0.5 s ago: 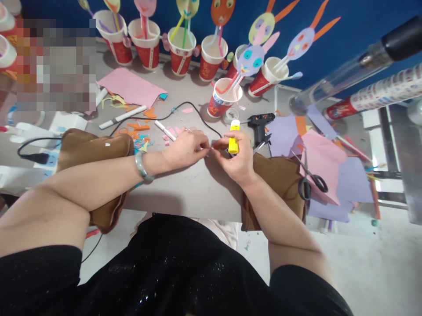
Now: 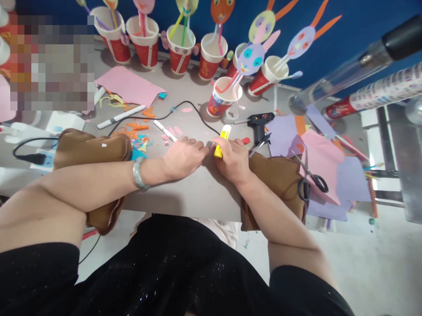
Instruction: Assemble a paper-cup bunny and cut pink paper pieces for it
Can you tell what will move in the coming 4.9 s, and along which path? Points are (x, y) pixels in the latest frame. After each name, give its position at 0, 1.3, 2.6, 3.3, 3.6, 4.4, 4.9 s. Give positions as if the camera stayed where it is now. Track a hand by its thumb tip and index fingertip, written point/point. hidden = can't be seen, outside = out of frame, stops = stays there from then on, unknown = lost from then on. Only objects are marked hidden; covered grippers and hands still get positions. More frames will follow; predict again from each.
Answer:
left hand: (200, 155)/(200, 155) (205, 180)/(205, 185) (206, 184)/(205, 168) stops
right hand: (217, 146)/(210, 141) (214, 153)/(207, 143) (210, 149)/(211, 148) (217, 140)/(218, 139) (212, 147)/(214, 146) (213, 149)/(215, 148) (217, 143)/(218, 142)

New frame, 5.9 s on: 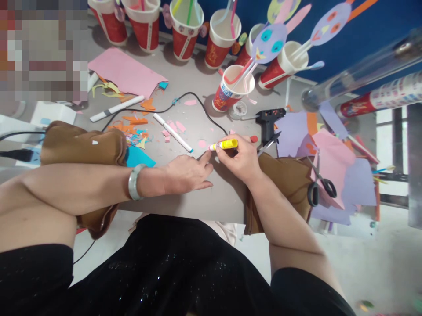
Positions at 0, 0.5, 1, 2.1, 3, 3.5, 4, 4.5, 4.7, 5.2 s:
yellow glue stick: (226, 145) (226, 144) (223, 144) (223, 144) (237, 137) (228, 139) (214, 142) stops
left hand: (210, 183)/(206, 167) (205, 178)/(205, 164) (205, 180)/(204, 164) (206, 182)/(205, 163) (205, 181)/(203, 168) (206, 179)/(205, 161) (205, 180)/(208, 156) stops
right hand: (217, 147)/(219, 146) (217, 148)/(218, 147) (215, 147)/(217, 146) (214, 147)/(215, 146) (227, 138)/(228, 137) (219, 141)/(221, 138) (207, 145)/(206, 142) stops

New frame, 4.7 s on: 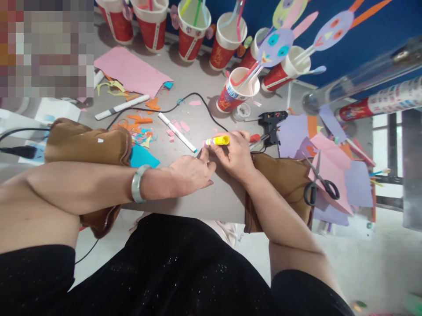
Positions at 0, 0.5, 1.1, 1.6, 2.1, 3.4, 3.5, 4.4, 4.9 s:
yellow glue stick: (219, 140) (218, 141) (220, 140) (221, 139) (221, 140) (253, 169) (239, 182) (218, 176) (218, 176)
red glue stick cap: (255, 138) (255, 138) (255, 138) (255, 138) (255, 138) (255, 138) (255, 138) (255, 135) (239, 150)
left hand: (208, 180)/(211, 158) (209, 181)/(212, 158) (209, 181)/(211, 159) (209, 181)/(212, 160) (208, 181)/(210, 161) (219, 169)/(215, 150) (223, 173)/(219, 152) (220, 166)/(218, 165) (219, 166)/(216, 165)
right hand: (210, 144)/(210, 141) (209, 145)/(209, 142) (211, 143)/(210, 140) (211, 143)/(211, 141) (210, 144)/(211, 143) (248, 156)/(248, 157) (240, 165)/(236, 168) (255, 130)/(254, 130) (237, 149)/(236, 143)

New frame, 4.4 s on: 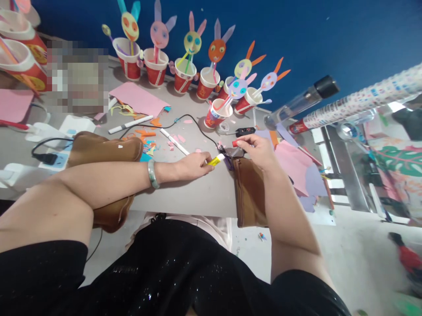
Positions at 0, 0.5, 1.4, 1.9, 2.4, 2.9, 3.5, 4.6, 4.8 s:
yellow glue stick: (216, 161) (215, 160) (214, 161) (214, 162) (228, 149) stops
red glue stick cap: (235, 143) (226, 153) (224, 156) (223, 156) (234, 139) (221, 141) stops
small pink paper piece: hidden hidden hidden hidden (206, 155) (206, 155) (202, 149) (221, 153) (222, 156)
left hand: (213, 167)/(211, 166) (212, 167)/(210, 167) (214, 166)/(210, 164) (215, 168)/(209, 166) (210, 176)/(209, 175) (204, 193)/(203, 192) (205, 193)/(204, 193) (215, 149)/(215, 158) (220, 156)/(214, 159)
right hand: (235, 140)/(235, 140) (224, 152)/(223, 149) (223, 157)/(223, 151) (218, 160)/(220, 151) (226, 144)/(229, 134) (210, 154)/(210, 154) (200, 151)/(200, 152) (224, 156)/(221, 155) (223, 162)/(219, 162)

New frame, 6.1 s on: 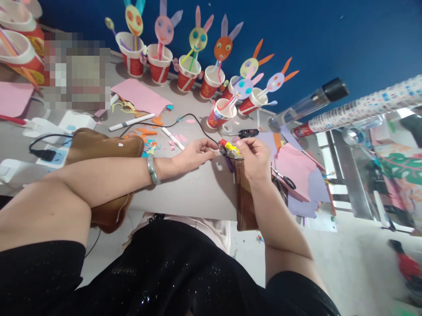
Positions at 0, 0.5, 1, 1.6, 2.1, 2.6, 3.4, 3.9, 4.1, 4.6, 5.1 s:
small pink paper piece: (235, 140) (243, 121) (238, 123) (237, 122) (238, 123) (232, 128) (238, 124) (242, 122) stops
left hand: (216, 153)/(218, 150) (218, 127)/(215, 112) (214, 120)/(222, 99) (214, 116)/(221, 109) (215, 115)/(218, 116) (214, 113)/(215, 115) (212, 115)/(213, 116) (214, 113)/(213, 114) (214, 113)/(214, 116) stops
right hand: (236, 140)/(237, 144) (242, 121)/(245, 124) (239, 122)/(240, 126) (235, 121)/(240, 126) (236, 121)/(241, 125) (234, 131)/(235, 128) (232, 132)/(229, 133) (241, 119)/(241, 124) (239, 117)/(238, 124) stops

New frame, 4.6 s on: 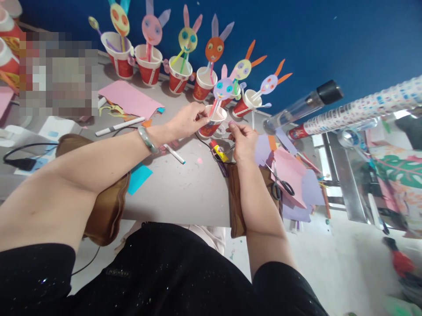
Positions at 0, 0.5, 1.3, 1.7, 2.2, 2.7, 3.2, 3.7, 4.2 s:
left hand: (206, 119)/(206, 120) (207, 120)/(205, 122) (207, 121)/(206, 122) (198, 119)/(206, 106) (198, 116)/(200, 120) (199, 110)/(199, 114) stops

